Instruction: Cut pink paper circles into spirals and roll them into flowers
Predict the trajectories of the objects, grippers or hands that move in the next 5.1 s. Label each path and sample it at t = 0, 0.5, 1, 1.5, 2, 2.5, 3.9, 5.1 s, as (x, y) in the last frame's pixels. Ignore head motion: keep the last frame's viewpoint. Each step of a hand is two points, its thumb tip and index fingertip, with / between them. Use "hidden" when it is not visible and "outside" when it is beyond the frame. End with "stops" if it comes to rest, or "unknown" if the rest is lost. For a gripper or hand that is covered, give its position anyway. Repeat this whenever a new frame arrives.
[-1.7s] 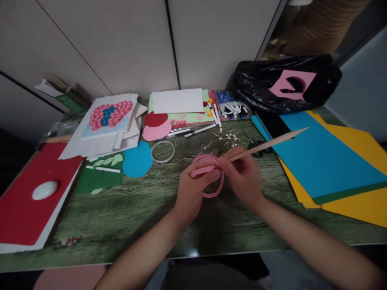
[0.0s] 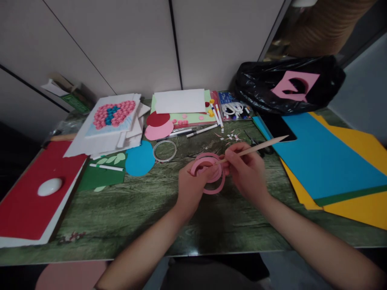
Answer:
pink paper spiral: (208, 171) (206, 169) (207, 168) (205, 168) (203, 168) stops
pointed wooden stick: (254, 149) (242, 145) (241, 151) (240, 159) (239, 161) (236, 161) (228, 157) (232, 156)
left hand: (216, 168)/(214, 165) (212, 166)/(209, 161) (211, 166)/(209, 163) (213, 165)/(210, 163) (213, 164)/(208, 161) (212, 164)/(204, 159) (210, 163)/(202, 155) (209, 164)/(203, 159)
right hand: (226, 151)/(228, 153) (223, 155)/(227, 151) (223, 156)/(228, 157) (222, 159)/(230, 165) (221, 160)/(229, 166) (220, 159)/(228, 166) (222, 159)/(222, 159) (220, 155)/(224, 167)

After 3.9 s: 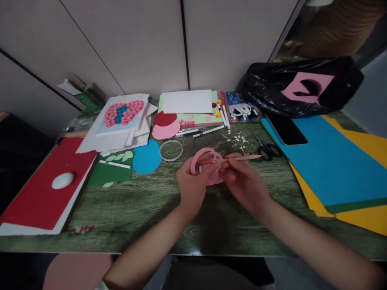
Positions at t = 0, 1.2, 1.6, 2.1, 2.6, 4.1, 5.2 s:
pink paper spiral: (208, 165) (209, 166) (208, 164) (218, 170) (210, 168) (213, 170) (216, 173)
pointed wooden stick: (238, 159) (241, 158) (273, 132) (273, 138) (272, 142) stops
left hand: (218, 164)/(210, 156) (216, 165)/(211, 160) (208, 157)/(202, 151) (221, 171)/(223, 169) (219, 166)/(210, 163) (219, 169)/(217, 152) (221, 169)/(222, 161)
right hand: (230, 160)/(230, 160) (228, 156)/(232, 168) (252, 138)/(255, 143) (273, 140)/(278, 136) (219, 169)/(219, 164) (226, 167)/(222, 168) (222, 166)/(222, 165)

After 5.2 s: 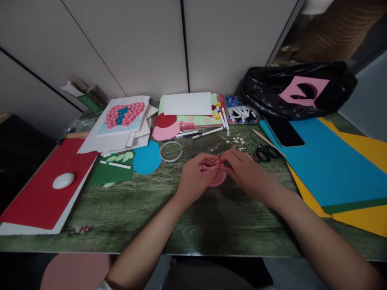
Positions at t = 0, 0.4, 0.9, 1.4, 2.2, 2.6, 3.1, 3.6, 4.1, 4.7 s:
left hand: (219, 169)/(220, 162) (221, 165)/(218, 158) (218, 165)/(215, 158) (218, 163)/(213, 158) (220, 166)/(213, 158) (219, 164)/(211, 155) (217, 165)/(214, 160) (215, 167)/(212, 155) (224, 171)/(218, 157) (219, 169)/(213, 157)
right hand: (220, 167)/(221, 166) (222, 163)/(225, 164) (222, 165)/(218, 163) (223, 166)/(217, 162) (224, 167)/(217, 164) (222, 165)/(217, 160) (221, 163)/(216, 158) (225, 163)/(219, 159) (222, 168)/(223, 168) (220, 168)/(213, 164)

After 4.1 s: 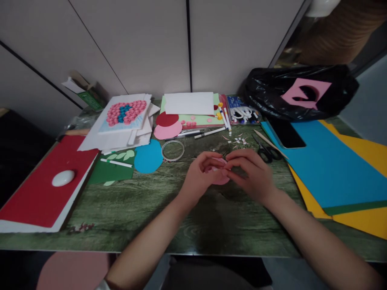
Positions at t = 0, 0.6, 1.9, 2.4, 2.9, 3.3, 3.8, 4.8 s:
right hand: (225, 168)/(226, 168) (223, 168)/(216, 164) (220, 169)/(225, 172) (222, 167)/(215, 164) (221, 168)/(217, 169) (223, 169)/(228, 173) (222, 167)/(214, 165) (223, 168)/(223, 170)

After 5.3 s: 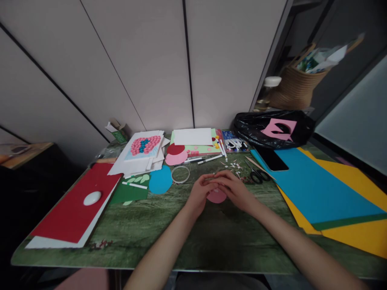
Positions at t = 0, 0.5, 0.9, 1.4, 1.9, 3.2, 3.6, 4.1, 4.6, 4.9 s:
right hand: (219, 185)/(211, 183) (219, 185)/(218, 185) (220, 187)/(222, 189) (218, 185)/(215, 186) (218, 187)/(216, 187) (218, 186)/(212, 184) (219, 188)/(221, 189) (219, 186)/(218, 186) (216, 189)/(212, 189) (218, 188)/(218, 188)

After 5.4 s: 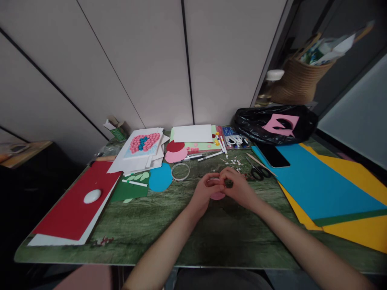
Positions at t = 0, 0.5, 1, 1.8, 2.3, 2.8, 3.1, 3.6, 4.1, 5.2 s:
right hand: (220, 185)/(223, 187) (218, 184)/(215, 183) (218, 185)/(213, 185) (221, 184)/(221, 184) (220, 186)/(213, 183) (221, 185)/(223, 187) (220, 184)/(219, 183) (220, 183)/(211, 179) (220, 184)/(221, 185) (220, 182)/(214, 180)

